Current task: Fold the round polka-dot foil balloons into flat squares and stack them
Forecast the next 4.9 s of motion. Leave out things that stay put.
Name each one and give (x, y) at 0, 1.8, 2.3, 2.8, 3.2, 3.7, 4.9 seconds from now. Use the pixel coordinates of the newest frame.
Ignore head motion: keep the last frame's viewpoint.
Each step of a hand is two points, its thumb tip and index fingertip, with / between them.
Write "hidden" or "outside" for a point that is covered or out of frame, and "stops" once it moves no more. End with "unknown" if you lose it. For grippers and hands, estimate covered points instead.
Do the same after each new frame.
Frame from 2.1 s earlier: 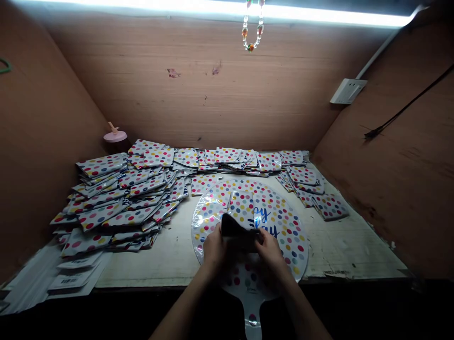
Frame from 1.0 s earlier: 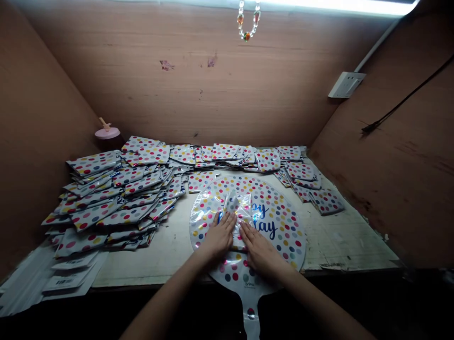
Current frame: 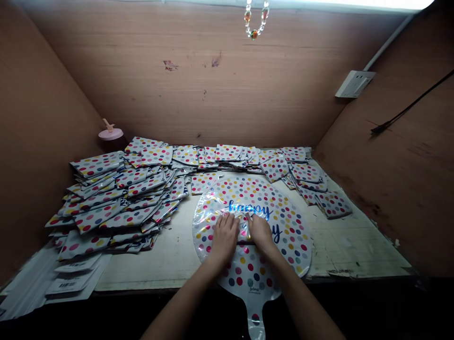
polka-dot foil balloon: (255, 210) (245, 230) (252, 227) (252, 226) (236, 203) (247, 193) (250, 201)
right hand: (248, 215)/(250, 220) (281, 237)/(276, 230) (272, 273)/(271, 279) (266, 251)/(267, 258) (247, 194)/(250, 199) (290, 204)/(292, 210) (295, 217)/(290, 214)

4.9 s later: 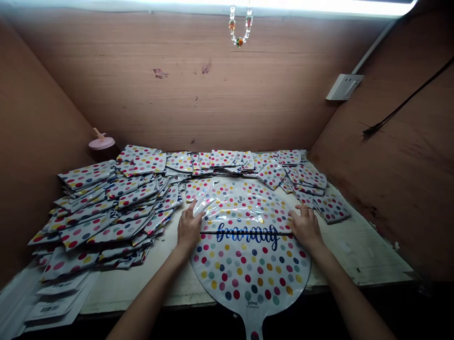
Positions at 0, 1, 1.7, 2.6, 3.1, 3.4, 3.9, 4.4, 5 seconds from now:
polka-dot foil balloon: (246, 208) (244, 197) (249, 187) (282, 250) (237, 267) (233, 231) (230, 234) (229, 237) (234, 244)
left hand: (203, 219)/(206, 213) (199, 197)/(200, 198) (251, 199)/(248, 188) (232, 209)/(242, 208) (228, 281)/(232, 272) (221, 241)/(210, 227) (239, 253)/(236, 229) (231, 282)/(238, 241) (219, 247)/(217, 230)
right hand: (292, 223)/(287, 220) (285, 190)/(283, 193) (279, 180)/(281, 177) unknown

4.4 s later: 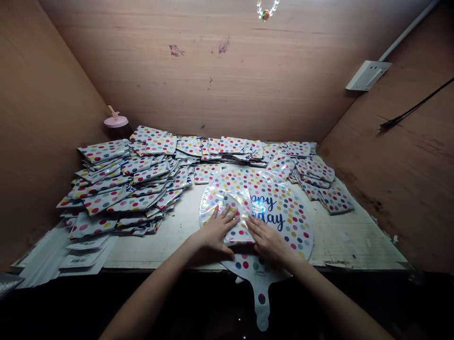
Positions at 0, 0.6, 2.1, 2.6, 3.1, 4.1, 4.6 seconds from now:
polka-dot foil balloon: (235, 217) (239, 223) (238, 214) (334, 161) hidden hidden hidden
polka-dot foil balloon: (270, 217) (270, 217) (270, 217) (270, 217) (270, 217) (258, 213) (257, 213)
left hand: (234, 254)/(242, 220) (225, 224)/(223, 210) (226, 215)/(229, 203) unknown
right hand: (258, 244)/(244, 228) (248, 211)/(250, 218) (227, 239)/(228, 210) (325, 176)/(321, 159) (303, 202)/(296, 193) (271, 258)/(273, 259) (269, 235)/(274, 242)

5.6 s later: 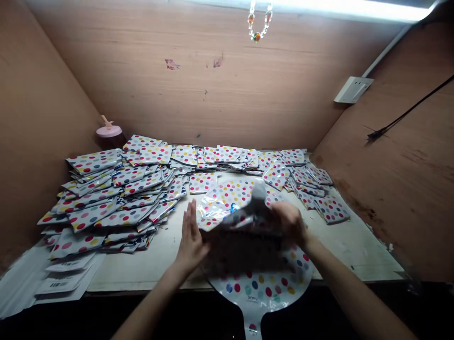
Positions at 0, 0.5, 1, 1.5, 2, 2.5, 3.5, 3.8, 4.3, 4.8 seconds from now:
polka-dot foil balloon: (245, 215) (250, 203) (254, 205) (250, 201) (253, 194) (250, 189) (244, 233) (234, 266) (219, 225) (219, 223)
left hand: (215, 238)/(202, 210) (209, 205)/(207, 207) (211, 225)/(220, 213) (202, 214)/(209, 212) (209, 189)/(209, 192) (254, 209)/(257, 191) (226, 224)/(240, 218) (224, 267)/(233, 263) (211, 236)/(207, 219) (230, 239)/(221, 211)
right hand: (268, 213)/(268, 216) (287, 212)/(293, 223) (293, 233)/(287, 220) (298, 223)/(291, 219) (293, 197)/(290, 197) (282, 186)/(284, 186) (264, 233)/(284, 217) (246, 269)/(239, 266) (236, 222)/(237, 230) (236, 229)/(238, 224)

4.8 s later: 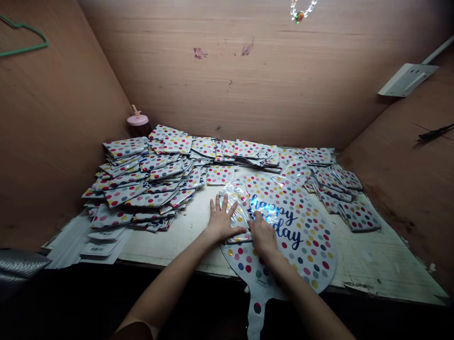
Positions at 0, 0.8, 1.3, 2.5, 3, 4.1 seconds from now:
polka-dot foil balloon: (236, 215) (243, 233) (246, 228) (219, 175) stops
polka-dot foil balloon: (282, 230) (282, 230) (282, 230) (274, 227) (271, 226) (260, 203)
left hand: (245, 233)/(237, 205) (229, 238)/(231, 227) (247, 232)/(250, 215) (221, 183)/(219, 170) (238, 268)/(246, 231) (237, 260)/(227, 232)
right hand: (252, 224)/(253, 220) (261, 232)/(258, 239) (261, 220)/(261, 218) (268, 301)/(261, 277) (281, 289)/(273, 286) (275, 192)/(274, 194)

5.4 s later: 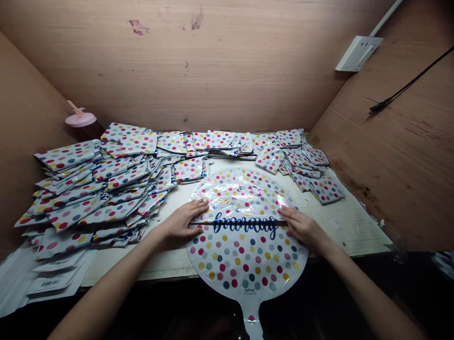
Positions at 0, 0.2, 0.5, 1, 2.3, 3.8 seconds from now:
polka-dot foil balloon: (245, 198) (242, 193) (244, 194) (241, 182) (245, 219) (228, 214)
left hand: (200, 229)/(211, 207) (193, 210)/(202, 205) (197, 199)/(199, 198) (200, 180)/(198, 178) (208, 183)/(220, 178) (231, 252)/(230, 216)
right hand: (290, 223)/(279, 217) (290, 214)/(283, 209) (294, 204)/(292, 201) (280, 175)/(280, 174) unknown

